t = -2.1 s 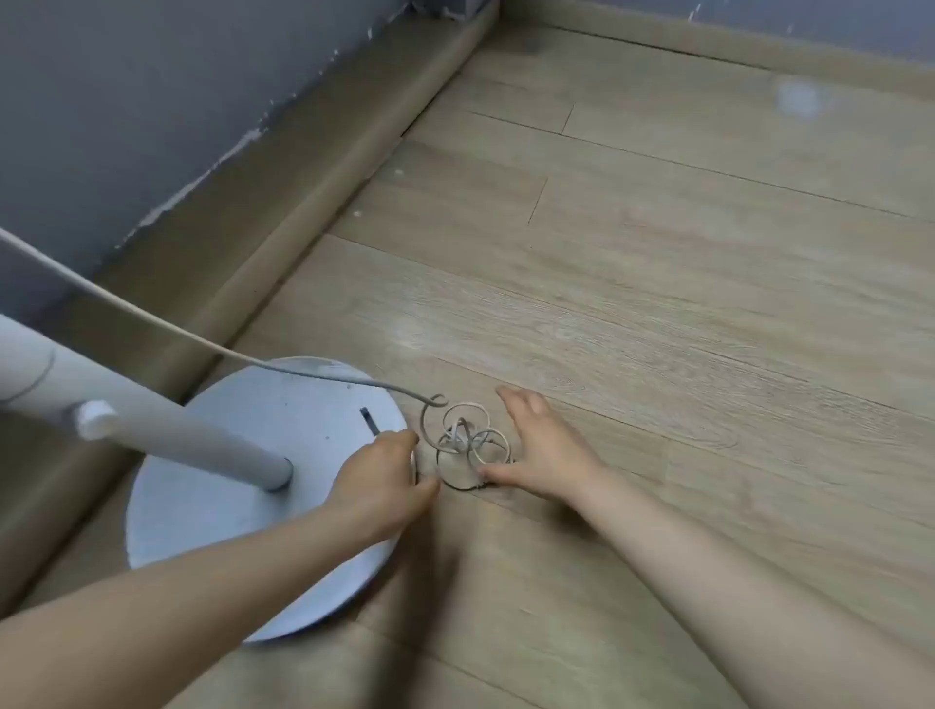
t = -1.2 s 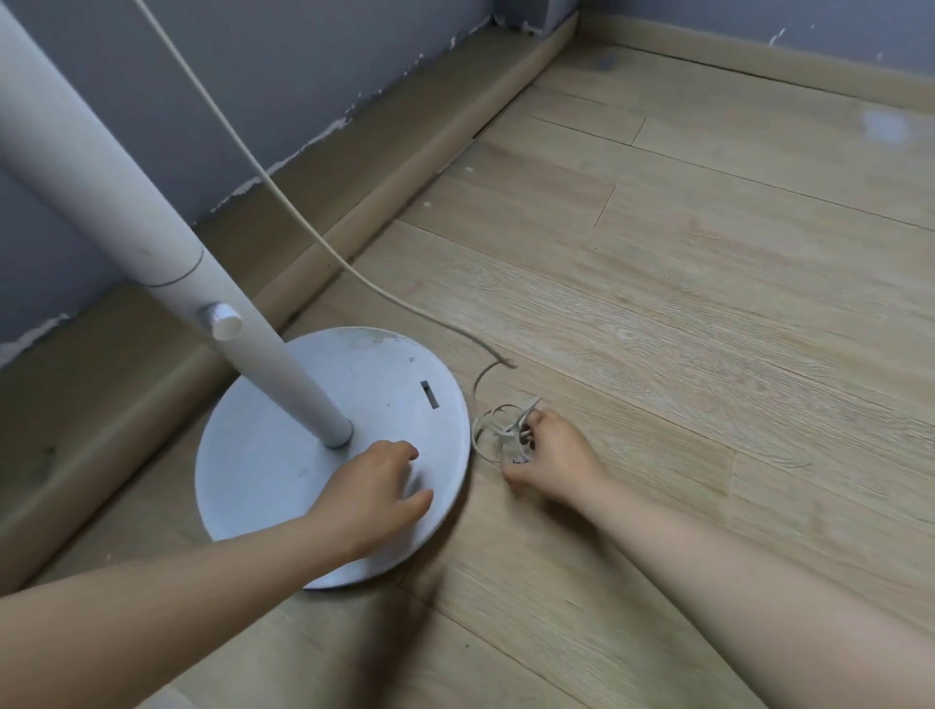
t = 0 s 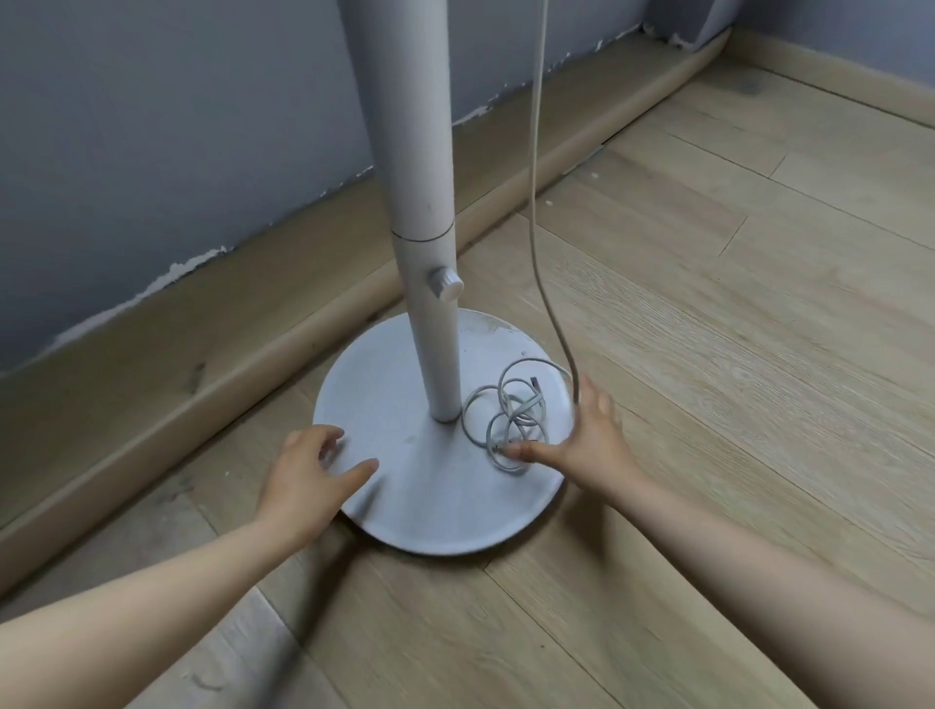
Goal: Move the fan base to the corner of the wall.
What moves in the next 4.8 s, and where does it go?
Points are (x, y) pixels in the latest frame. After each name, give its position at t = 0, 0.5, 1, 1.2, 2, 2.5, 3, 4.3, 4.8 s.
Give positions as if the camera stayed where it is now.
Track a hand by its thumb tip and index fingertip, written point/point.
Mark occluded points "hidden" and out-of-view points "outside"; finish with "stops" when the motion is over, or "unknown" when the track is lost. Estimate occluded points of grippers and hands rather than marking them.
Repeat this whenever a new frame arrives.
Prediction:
white pedestal fan: (444, 409) (445, 412) (446, 413) (446, 412) (454, 373) (521, 220) hidden hidden hidden
white power cord: (514, 421) (510, 417) (511, 411) (510, 409) (528, 365) (643, 212) hidden hidden hidden
left hand: (375, 462)/(344, 434) (378, 438)/(335, 435) (376, 423)/(328, 434) (371, 420)/(329, 434) (376, 366)/(347, 376) (394, 168)/(336, 214) unknown
right hand: (504, 451)/(566, 377) (491, 427)/(530, 410) (487, 418)/(534, 407) (488, 414)/(533, 406) (504, 379)/(539, 368) (607, 214)/(636, 246) unknown

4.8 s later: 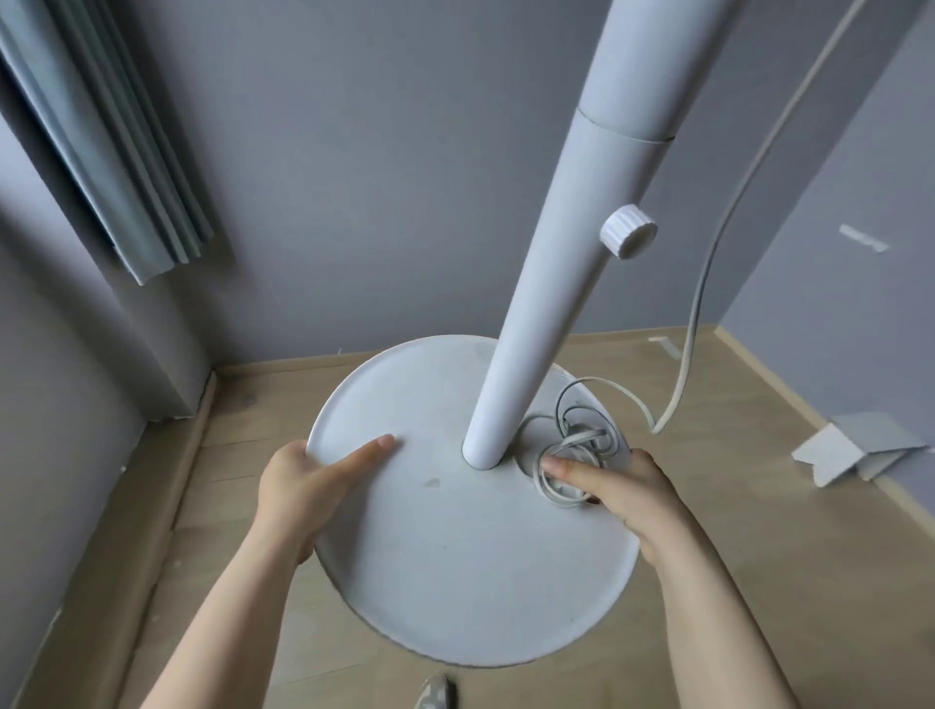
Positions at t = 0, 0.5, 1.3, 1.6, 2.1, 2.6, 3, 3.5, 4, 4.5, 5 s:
white pedestal fan: (484, 453) (613, 350) (779, 306) (801, 285) (820, 242) (855, 222) (874, 213) (875, 189) (878, 177) stops
white power cord: (574, 450) (691, 362) (844, 315) (861, 296) (871, 256) (901, 229) (917, 216) (913, 192) (909, 179) (907, 171) (894, 173)
left hand: (398, 440)/(362, 457) (552, 322)/(511, 333) (743, 282)/(685, 303) (771, 257)/(718, 279) (797, 214)/(755, 237) (825, 208)/(798, 220) (848, 201)/(817, 213) (850, 179)/(825, 188) (864, 163)/(831, 179) (861, 174)/(839, 184) (871, 165)/(840, 182)
right hand: (541, 469)/(561, 459) (661, 365)/(669, 369) (827, 314)/(821, 334) (843, 292)/(840, 315) (856, 246)/(854, 278) (890, 225)/(886, 249) (907, 212)/(907, 232) (904, 189)/(903, 206) (903, 176)/(898, 193) (904, 173)/(901, 179) (892, 173)/(887, 181)

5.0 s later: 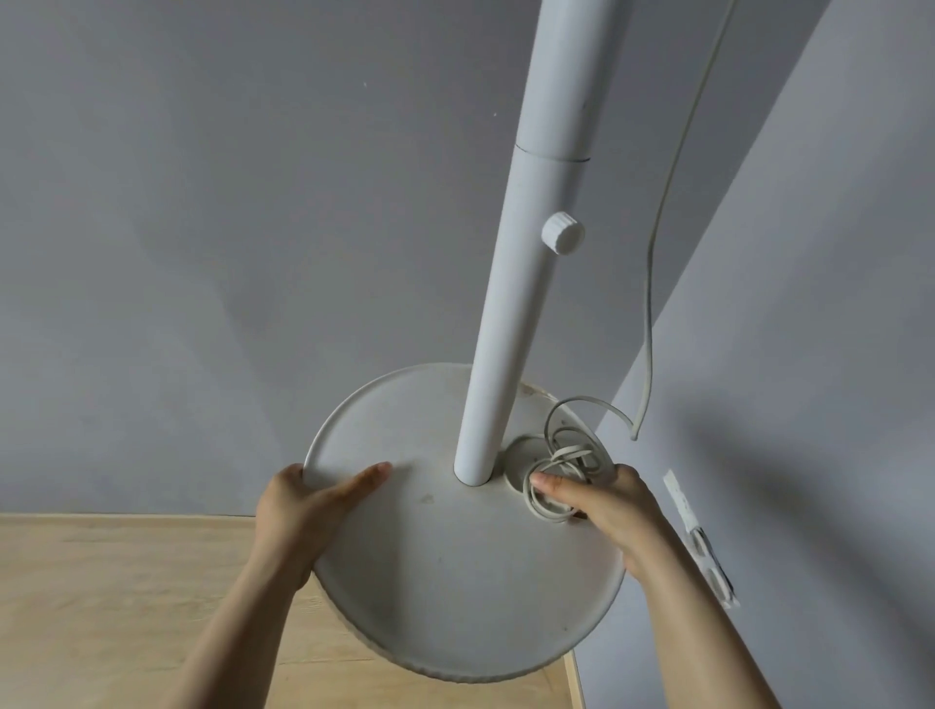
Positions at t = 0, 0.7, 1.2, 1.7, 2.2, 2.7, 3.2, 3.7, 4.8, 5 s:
white pedestal fan: (472, 471) (538, 455) (538, 469) (519, 502) (483, 547) (466, 585) stops
white power cord: (561, 466) (601, 435) (590, 459) (564, 492) (521, 534) (498, 572) (497, 581) stops
left hand: (392, 471)/(354, 480) (484, 470)/(449, 490) (493, 474)/(460, 497) (479, 508)/(450, 527) (451, 560)/(428, 572) (437, 603)/(422, 610) (441, 602)/(422, 607) (444, 602)/(426, 604) (443, 596)/(426, 599) (443, 594)/(424, 598)
right hand: (533, 477)/(555, 478) (587, 452)/(589, 450) (577, 469)/(579, 471) (551, 503)/(560, 504) (510, 546)/(515, 542) (489, 586)/(500, 573) (490, 590)/(498, 583) (488, 593)/(496, 582) (485, 588)/(495, 581) (484, 586)/(494, 579)

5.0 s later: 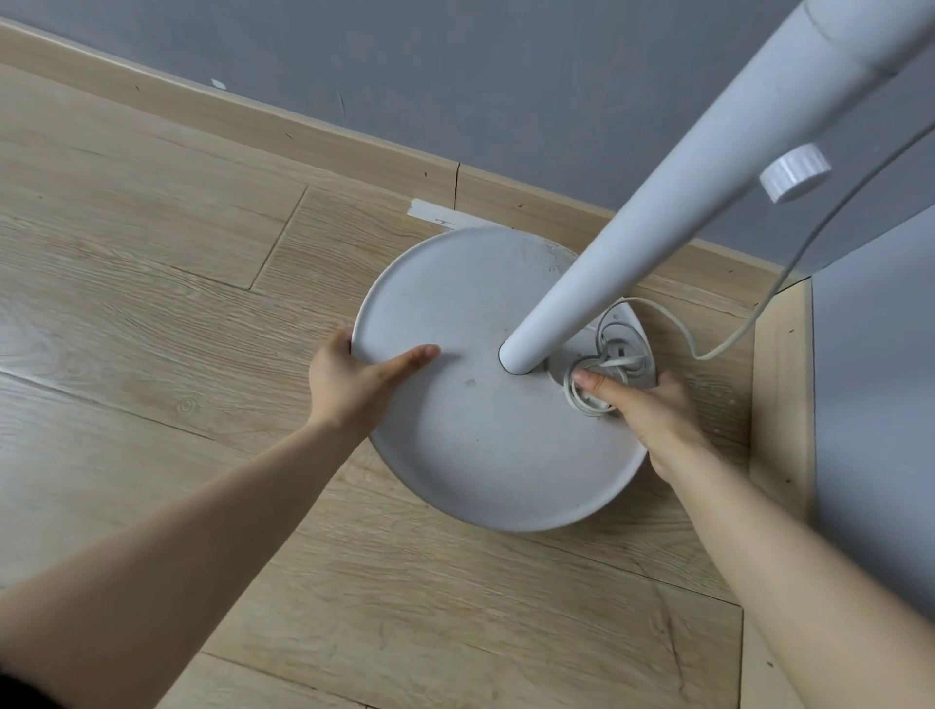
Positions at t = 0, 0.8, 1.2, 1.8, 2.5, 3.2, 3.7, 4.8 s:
white pedestal fan: (517, 360) (511, 363) (506, 364) (506, 350) (523, 346) (581, 343) (610, 345) (645, 359)
white power cord: (606, 368) (599, 363) (596, 363) (544, 350) (556, 345) (616, 347) (645, 348) (688, 363)
left hand: (436, 347)/(388, 343) (438, 361)/(371, 346) (457, 408)/(372, 316) (455, 422)/(385, 318) (470, 416)/(402, 312) (524, 414)/(464, 310) (553, 415)/(493, 312) (588, 425)/(526, 316)
right hand: (576, 371)/(608, 365) (561, 367)/(589, 367) (553, 358)/(600, 365) (487, 354)/(524, 334) (511, 345)/(533, 341) (573, 343)/(591, 341) (603, 344)/(620, 347) (644, 360)/(666, 351)

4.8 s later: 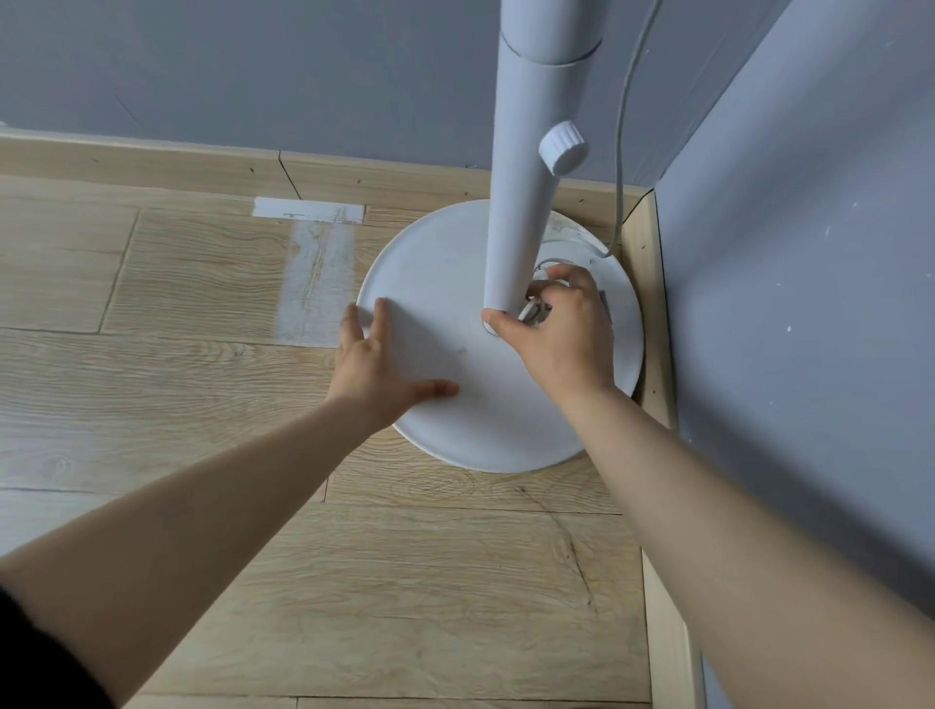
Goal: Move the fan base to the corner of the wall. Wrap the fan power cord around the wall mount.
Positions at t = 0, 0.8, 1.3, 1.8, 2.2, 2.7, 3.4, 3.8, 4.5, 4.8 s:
white power cord: (535, 306) (611, 493) hidden hidden hidden hidden hidden hidden hidden hidden
left hand: (458, 388)/(381, 293) (412, 374)/(387, 324) unknown
right hand: (489, 313)/(516, 298) (624, 413)/(607, 433) unknown

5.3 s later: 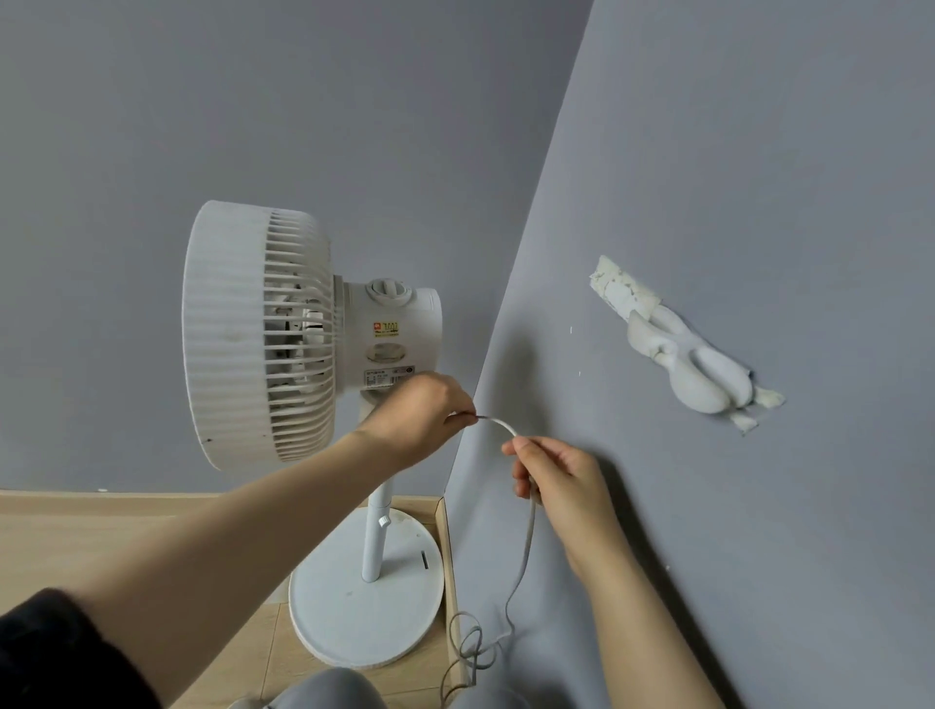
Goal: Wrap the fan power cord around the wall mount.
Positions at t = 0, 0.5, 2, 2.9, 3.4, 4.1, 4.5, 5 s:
white power cord: (475, 643) (532, 632) (605, 546) (614, 595) (606, 619) (563, 544) (526, 522) (435, 506)
left hand: (476, 413)/(473, 415) (480, 396)/(480, 398) (577, 314)/(583, 313) (589, 357)/(596, 351) (562, 456)/(564, 460) (556, 552)/(548, 500) (510, 516)/(506, 529) (420, 474)/(428, 494)
right hand: (518, 441)/(500, 450) (597, 426)/(573, 447) (737, 375)/(715, 331) (732, 440)/(708, 382) (691, 498)/(698, 434) (643, 488)/(627, 442) (622, 494)/(639, 470) (599, 494)/(617, 485)

